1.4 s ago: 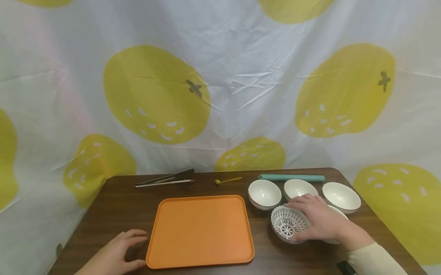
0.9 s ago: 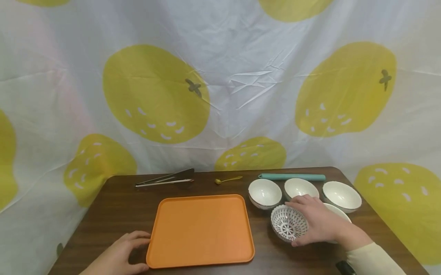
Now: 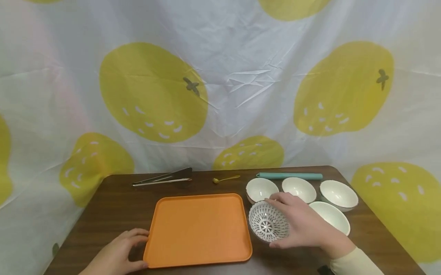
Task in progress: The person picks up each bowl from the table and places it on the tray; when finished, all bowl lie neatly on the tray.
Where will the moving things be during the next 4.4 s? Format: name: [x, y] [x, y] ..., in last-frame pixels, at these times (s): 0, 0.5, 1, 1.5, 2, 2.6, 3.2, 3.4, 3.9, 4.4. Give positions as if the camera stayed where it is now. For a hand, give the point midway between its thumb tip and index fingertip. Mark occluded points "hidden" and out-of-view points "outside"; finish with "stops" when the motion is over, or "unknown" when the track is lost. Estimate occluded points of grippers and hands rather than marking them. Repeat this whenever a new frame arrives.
black-and-white patterned bowl: [269, 222] [236, 220] [210, 217] [185, 208] [170, 204] stops
right hand: [267, 217] [237, 215] [213, 212] [190, 203] [177, 199] [175, 199] [209, 201] [225, 201] [257, 202] [291, 201]

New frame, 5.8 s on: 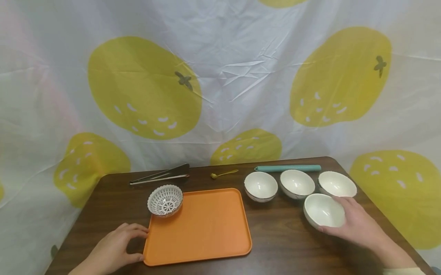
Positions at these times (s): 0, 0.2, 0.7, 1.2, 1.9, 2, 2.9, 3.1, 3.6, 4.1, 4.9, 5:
large pale green-white bowl: [325, 213] [323, 213] [295, 218] [242, 225] [178, 235] [173, 238] [162, 243] stops
right hand: [321, 208] [319, 209] [292, 213] [244, 219] [186, 229] [181, 230] [170, 236] [178, 233] [206, 214] [234, 197] [258, 184] [259, 183]

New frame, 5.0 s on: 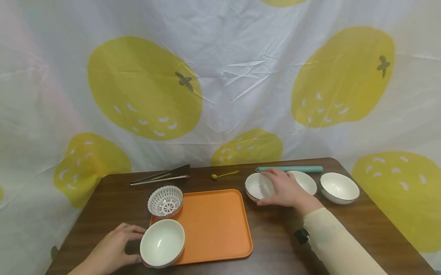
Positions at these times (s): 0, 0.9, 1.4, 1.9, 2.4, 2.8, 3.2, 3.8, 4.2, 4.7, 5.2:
small white dark-rimmed bowl: [260, 187] [253, 192] [220, 205] [201, 214] stops
small white dark-rimmed bowl: [302, 184] [302, 184] [302, 184] [302, 184] [302, 184] [302, 184] [302, 184] [302, 184] [298, 185] [298, 185] [291, 187]
right hand: [260, 184] [253, 188] [224, 201] [205, 208] [203, 209] [219, 205] [246, 195] [279, 184] [291, 179] [296, 182] [290, 182]

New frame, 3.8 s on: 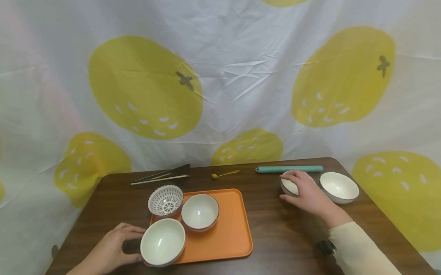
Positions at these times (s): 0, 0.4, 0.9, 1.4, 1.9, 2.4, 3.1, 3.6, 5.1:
small white dark-rimmed bowl: [295, 186] [298, 185] [298, 185] [292, 187] [258, 195] [239, 193] [232, 194] stops
right hand: [279, 184] [291, 178] [296, 181] [290, 182] [258, 190] [241, 189] [234, 191] [251, 189] [330, 183]

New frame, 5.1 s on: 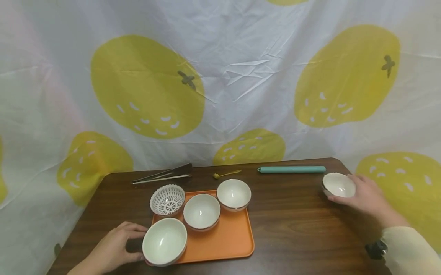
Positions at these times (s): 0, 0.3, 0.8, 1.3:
small white dark-rimmed bowl: [340, 188] [341, 189] [320, 195] [285, 208]
right hand: [333, 184] [335, 186] [315, 190] [281, 203]

